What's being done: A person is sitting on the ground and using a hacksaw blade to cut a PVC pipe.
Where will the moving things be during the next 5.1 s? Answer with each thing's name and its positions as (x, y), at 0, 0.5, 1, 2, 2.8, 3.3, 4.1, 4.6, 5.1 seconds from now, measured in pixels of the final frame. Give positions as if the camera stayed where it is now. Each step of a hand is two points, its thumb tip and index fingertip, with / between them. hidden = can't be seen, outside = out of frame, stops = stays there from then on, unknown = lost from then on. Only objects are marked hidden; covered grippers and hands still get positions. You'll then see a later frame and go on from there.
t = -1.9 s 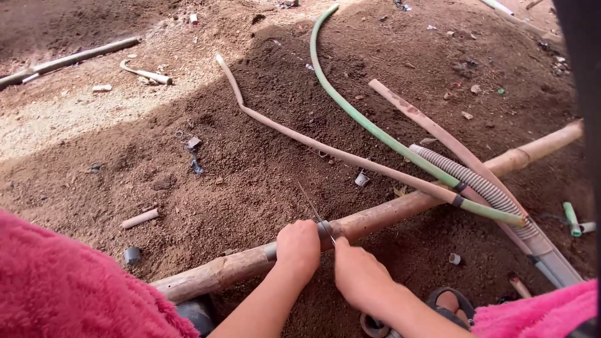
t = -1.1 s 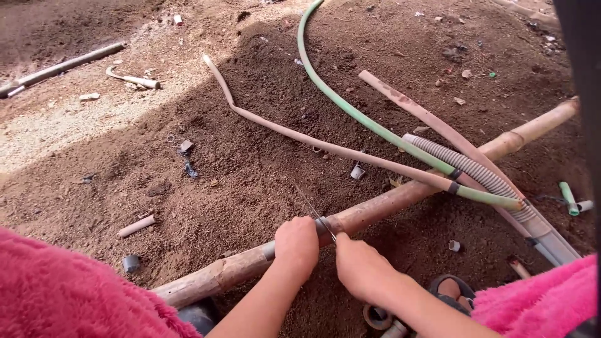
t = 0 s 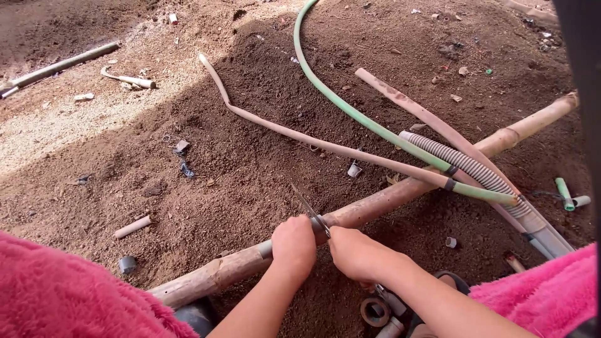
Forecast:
hacksaw blade with metal handle: (328, 231) (324, 229) (325, 227) (332, 235) (334, 232) (348, 213) (352, 247) (348, 258) (341, 247)
right hand: (337, 245)/(335, 258) (340, 250)/(340, 262) (336, 244)/(329, 254) (330, 238)/(330, 256) (338, 227)/(336, 234) (342, 213)/(336, 233) (352, 256)/(360, 276) (353, 268)/(364, 276) (364, 280)/(355, 269)

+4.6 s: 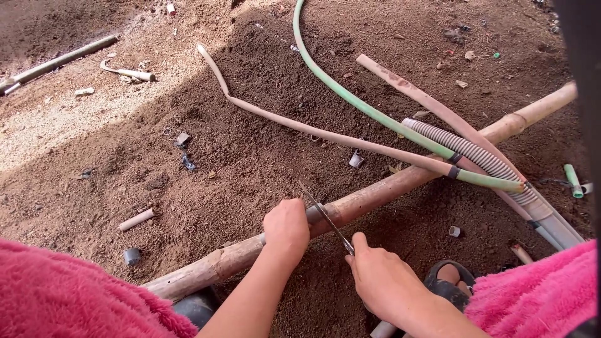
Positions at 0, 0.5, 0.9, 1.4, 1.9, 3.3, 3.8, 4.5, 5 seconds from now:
hacksaw blade with metal handle: (347, 245) (339, 235) (331, 222) (326, 216) (327, 221) (330, 226) (335, 243) (341, 236) (327, 226)
right hand: (351, 256)/(362, 263) (362, 266)/(353, 257) (342, 242)/(344, 242) (339, 229)/(337, 228) (342, 241)/(339, 242) (335, 242)/(344, 256) (338, 256)/(348, 276) (349, 250)/(371, 278) (332, 234)/(339, 250)

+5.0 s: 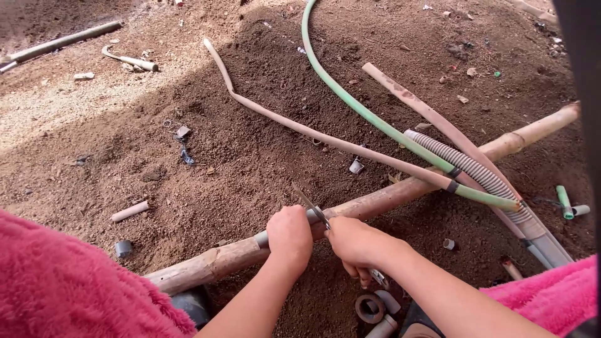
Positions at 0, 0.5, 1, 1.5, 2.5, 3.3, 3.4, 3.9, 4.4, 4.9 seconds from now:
hacksaw blade with metal handle: (328, 226) (325, 224) (325, 224) (325, 225) (326, 228) (332, 234) (338, 237) (337, 243) (348, 249) (343, 258)
right hand: (333, 235)/(338, 251) (329, 237)/(339, 267) (330, 236)/(336, 255) (348, 247)/(339, 255) (342, 255)/(353, 282) (335, 252)/(353, 281) (336, 251)/(358, 281) (335, 252)/(345, 277) (346, 261)/(367, 294) (343, 265)/(356, 302)

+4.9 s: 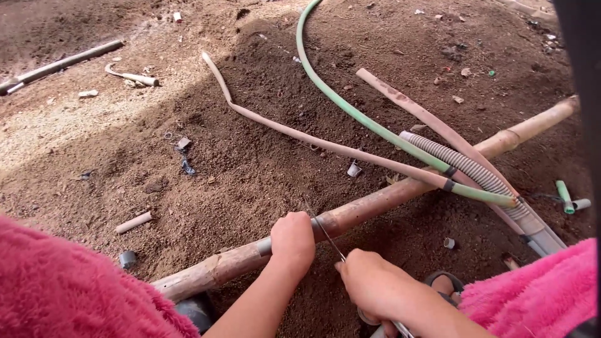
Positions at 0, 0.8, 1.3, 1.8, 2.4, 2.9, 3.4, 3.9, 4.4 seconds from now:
hacksaw blade with metal handle: (343, 258) (336, 248) (348, 245) (355, 259) (356, 270) (349, 254) (355, 256) (357, 271) (367, 234)
left hand: (300, 233)/(302, 235) (301, 233)/(304, 234) (295, 227)/(297, 228) (301, 231)/(303, 229) (297, 224)/(299, 229) (303, 233)/(297, 219) (301, 232)/(293, 217) (304, 236)/(295, 220) (302, 232)/(297, 222)
right hand: (343, 266)/(357, 302) (334, 259)/(348, 297) (346, 254)/(361, 288) (353, 265)/(360, 308) (353, 277)/(360, 312) (346, 259)/(346, 293) (357, 256)/(356, 280) (356, 284)/(365, 304) (364, 243)/(354, 262)

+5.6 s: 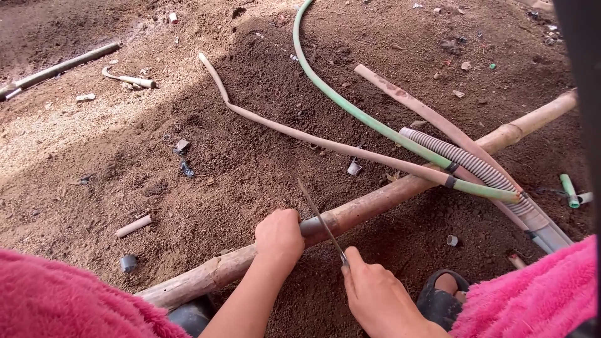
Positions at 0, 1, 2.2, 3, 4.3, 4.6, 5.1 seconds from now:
hacksaw blade with metal handle: (342, 255) (343, 256) (345, 258) (343, 264) (322, 228) (333, 254) (334, 253)
left hand: (299, 238)/(295, 231) (308, 259)/(296, 233) (300, 249)/(294, 239) (302, 246)/(295, 237) (299, 241)/(296, 237) (298, 242)/(294, 237) (300, 246)/(294, 237)
right hand: (348, 271)/(351, 273) (352, 274)/(353, 282) (350, 274)/(356, 280) (348, 279)/(355, 289) (326, 241)/(330, 250) (337, 272)/(342, 276) (339, 271)/(343, 276)

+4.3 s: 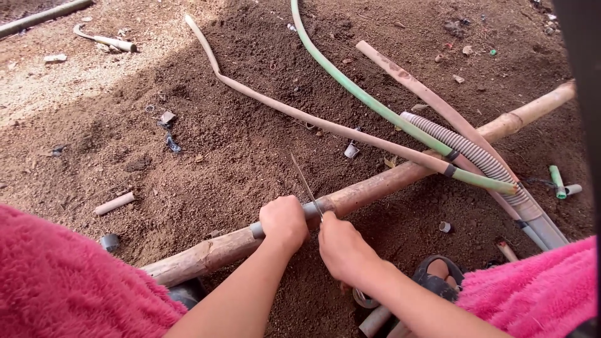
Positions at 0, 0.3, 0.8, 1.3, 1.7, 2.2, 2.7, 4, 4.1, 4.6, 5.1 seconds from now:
hacksaw blade with metal handle: (321, 215) (332, 242) (332, 241) (330, 241) (321, 221) (320, 217) (336, 241) (340, 258) (341, 258) (338, 254) (331, 238)
left hand: (294, 227)/(291, 223) (293, 228)/(289, 222) (295, 232)/(289, 223) (297, 232)/(289, 223) (293, 229)/(288, 223) (292, 229)/(289, 223) (295, 233)/(288, 223) (303, 234)/(292, 225) (303, 235)/(292, 224) (303, 235)/(291, 224) (296, 230)/(289, 223)
right hand: (325, 229)/(328, 238) (335, 261)/(339, 265) (337, 260)/(341, 265) (337, 263)/(340, 265) (331, 246)/(329, 243) (329, 240)/(326, 241) (338, 260)/(342, 266) (344, 277)/(349, 281) (344, 277)/(350, 282) (341, 269)/(346, 276) (332, 252)/(336, 263)

